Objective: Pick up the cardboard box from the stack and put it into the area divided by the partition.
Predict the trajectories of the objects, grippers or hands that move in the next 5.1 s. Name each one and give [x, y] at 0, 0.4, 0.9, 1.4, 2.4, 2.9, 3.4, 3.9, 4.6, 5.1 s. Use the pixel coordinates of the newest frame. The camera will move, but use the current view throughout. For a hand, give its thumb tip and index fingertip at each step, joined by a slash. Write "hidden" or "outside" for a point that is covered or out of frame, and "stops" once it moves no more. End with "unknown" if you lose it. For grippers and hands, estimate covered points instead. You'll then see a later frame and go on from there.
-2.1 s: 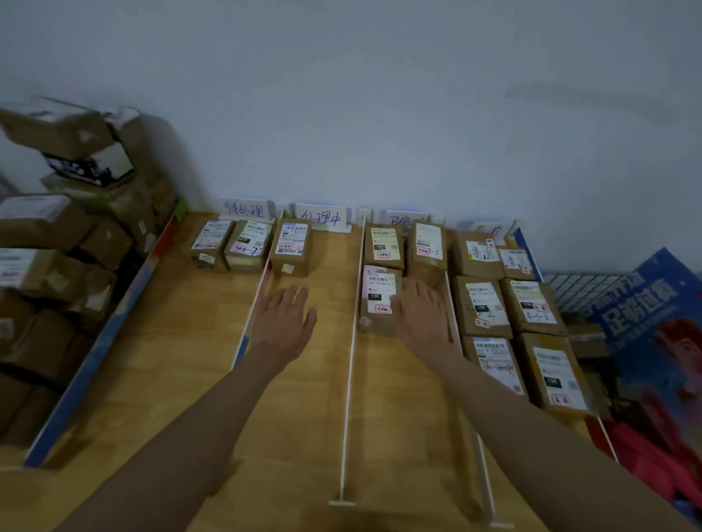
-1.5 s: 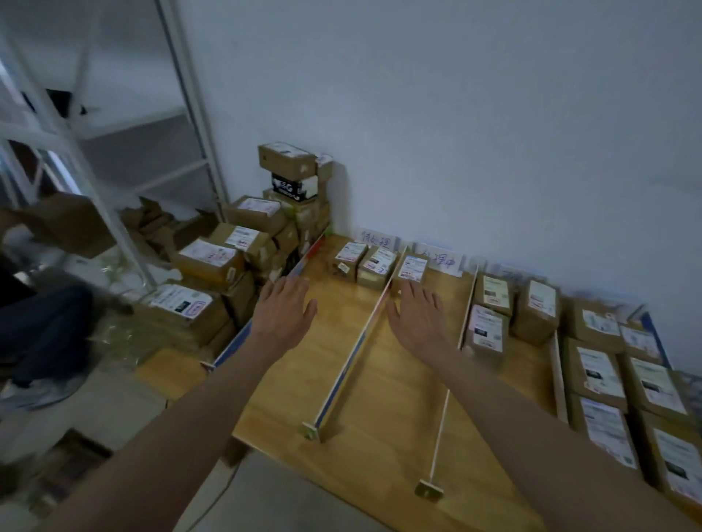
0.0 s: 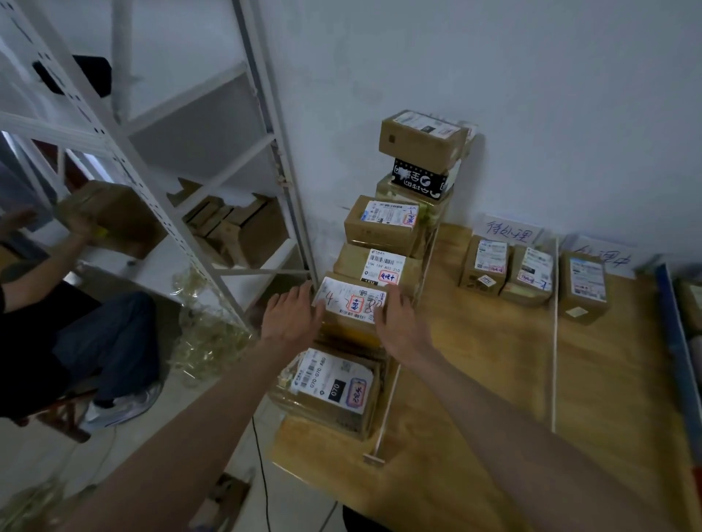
small cardboard box with yellow tape and white label: [350, 308] [350, 304] [335, 302] [401, 358] outside outside [691, 349] [641, 307] [636, 311] [636, 311]
left hand: [323, 295]/[309, 281] [332, 296]/[320, 279] [317, 259]/[324, 245] [386, 299]/[392, 278] [671, 484]/[644, 434] [697, 439]/[666, 398] [634, 334]/[612, 317] [601, 311]/[578, 301] [593, 323]/[575, 304] [585, 383]/[561, 345]
right hand: [375, 305]/[384, 286] [375, 301]/[382, 286] [364, 307]/[364, 310] [432, 379]/[423, 391] outside outside outside [676, 317]/[672, 324] [686, 327]/[695, 315] [697, 401]/[699, 366]

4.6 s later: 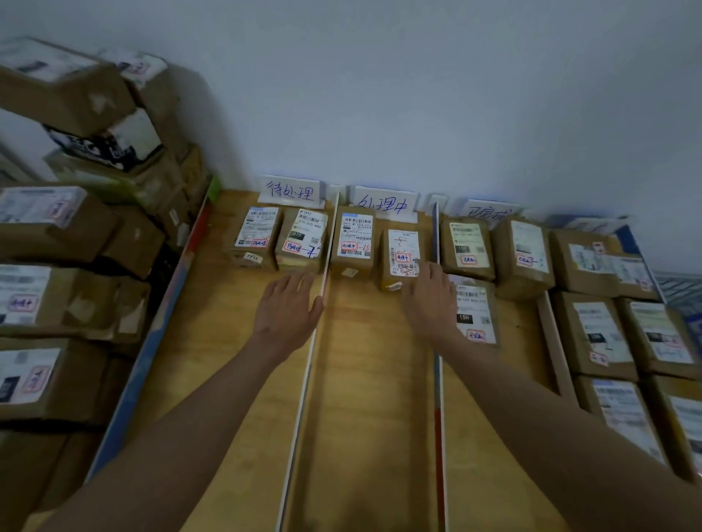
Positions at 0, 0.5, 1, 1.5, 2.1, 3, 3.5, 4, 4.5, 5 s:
narrow cardboard box with crosswise 15H label: [33, 298] [33, 298] [33, 298] [33, 298] [32, 299] [62, 351] [201, 388] [333, 405] [358, 346] [348, 317]
left hand: [318, 297]/[309, 275] [208, 412]/[197, 364] outside outside outside outside [106, 352]/[128, 327] [236, 372]/[244, 350] [269, 344]/[268, 320] [255, 335]/[254, 314]
right hand: [408, 280]/[419, 263] [330, 399]/[345, 349] [85, 460]/[121, 397] outside/[22, 303] [47, 290]/[83, 272] [68, 357]/[97, 374] [214, 411]/[230, 435] [359, 425]/[367, 442] [375, 359]/[382, 368] [359, 334]/[367, 339]

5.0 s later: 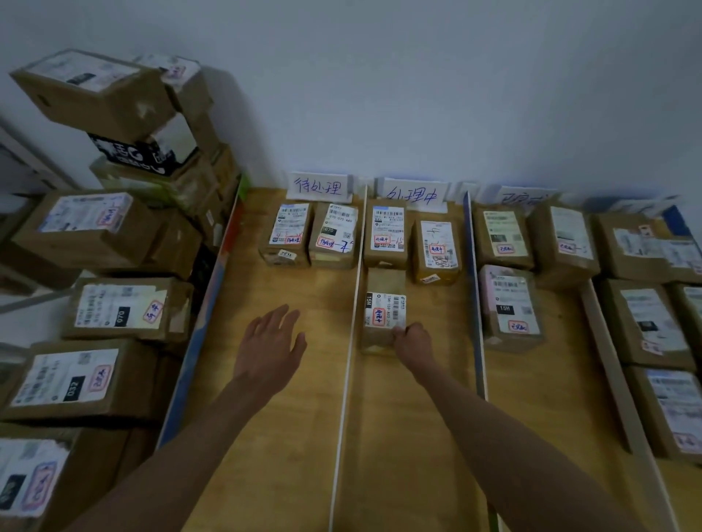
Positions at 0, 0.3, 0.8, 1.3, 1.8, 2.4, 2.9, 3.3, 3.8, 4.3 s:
cardboard box with blue-marked white label: [86, 227] [86, 227] [86, 227] [86, 227] [86, 227] [86, 227] [59, 226] [118, 261] [230, 298] [257, 308]
left hand: [300, 331]/[296, 311] [305, 327]/[300, 305] [246, 304]/[237, 273] [81, 300]/[79, 273] outside [24, 230]/[26, 216] outside/[3, 176] [60, 209]/[74, 183] [145, 284]/[157, 265] [181, 295]/[187, 283]
right hand: [398, 327]/[405, 332] [398, 321]/[411, 323] [373, 280]/[387, 250] [222, 272]/[239, 245] [93, 227]/[119, 215] [99, 215]/[136, 197] [56, 221]/[103, 226] [113, 265]/[141, 276] [234, 305]/[248, 324] [261, 308]/[277, 324]

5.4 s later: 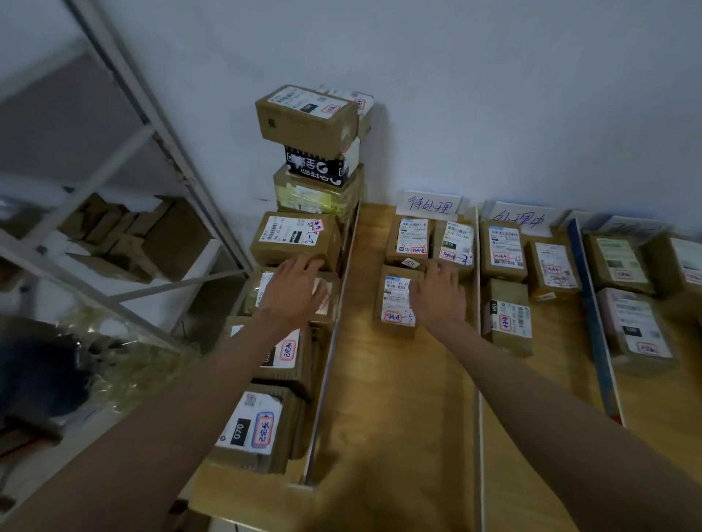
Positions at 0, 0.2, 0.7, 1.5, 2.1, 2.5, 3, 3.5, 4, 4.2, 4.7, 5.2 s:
cardboard box with large 15H label: [307, 118] [307, 118] [307, 118] [310, 114] [310, 147] [367, 197] [471, 291] [579, 381] outside outside outside outside
left hand: [323, 279]/[322, 262] [294, 264]/[290, 246] [248, 166]/[245, 146] [275, 106]/[258, 89] [273, 151]/[264, 78] [327, 202]/[336, 168] [420, 278]/[425, 257] [513, 359]/[502, 330] [698, 479]/[660, 426] outside outside outside/[674, 343]
right hand: [415, 280]/[428, 264] [391, 262]/[403, 245] [332, 156]/[346, 144] [337, 101]/[349, 105] [342, 152]/[351, 158] [382, 217]/[379, 224] [493, 321]/[490, 325] [635, 434]/[626, 431] outside outside outside outside

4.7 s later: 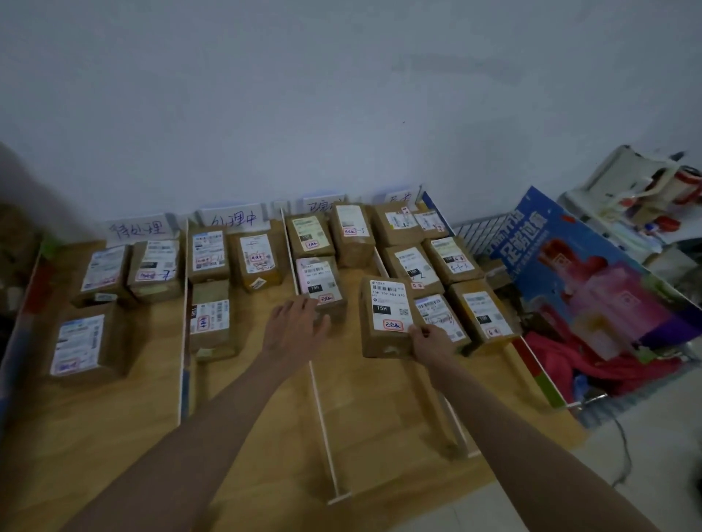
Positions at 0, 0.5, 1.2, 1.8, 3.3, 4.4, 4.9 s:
cardboard box with large 15H label: [388, 315] [371, 291] [363, 287] stops
left hand: [324, 314]/[316, 304] [322, 299]/[311, 290] [319, 310]/[308, 303] [170, 370]/[145, 354] outside outside outside
right hand: [413, 325]/[411, 330] [391, 295]/[393, 302] [385, 292]/[385, 297] [247, 302]/[246, 281] outside outside outside

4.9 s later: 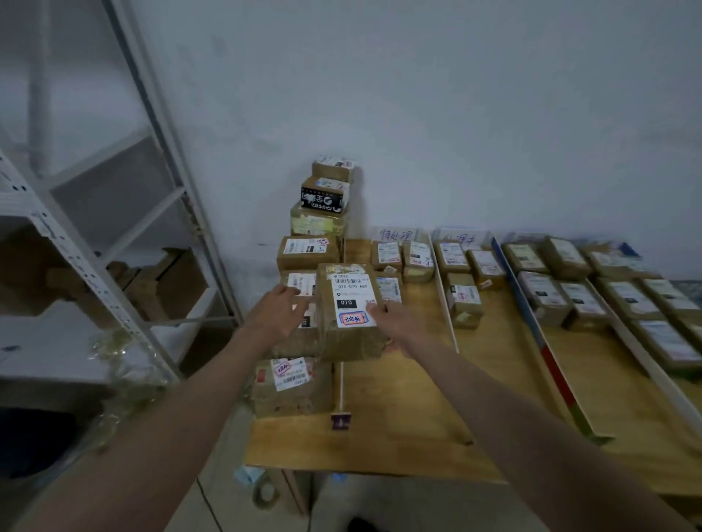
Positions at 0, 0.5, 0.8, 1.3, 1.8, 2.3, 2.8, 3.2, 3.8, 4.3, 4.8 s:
large taped cardboard box with 070 label: [350, 310] [454, 333] [522, 349] [652, 387] [634, 358] [575, 349] [563, 338] stops
left hand: [307, 296]/[303, 291] [397, 320]/[387, 308] [465, 333]/[456, 317] [594, 362]/[575, 343] [585, 336]/[569, 321] [549, 320]/[533, 308] [540, 316]/[520, 310] [535, 309]/[520, 298] [478, 333]/[455, 320] [359, 339]/[341, 328] [276, 304]/[266, 298]
right hand: [370, 303]/[370, 315] [479, 332]/[474, 344] [554, 350]/[550, 363] [701, 391]/[696, 402] [673, 356]/[672, 363] [608, 345]/[603, 351] [591, 337]/[589, 341] [607, 306]/[607, 304] [558, 314]/[553, 301] [432, 314]/[431, 302] [336, 300]/[344, 292]

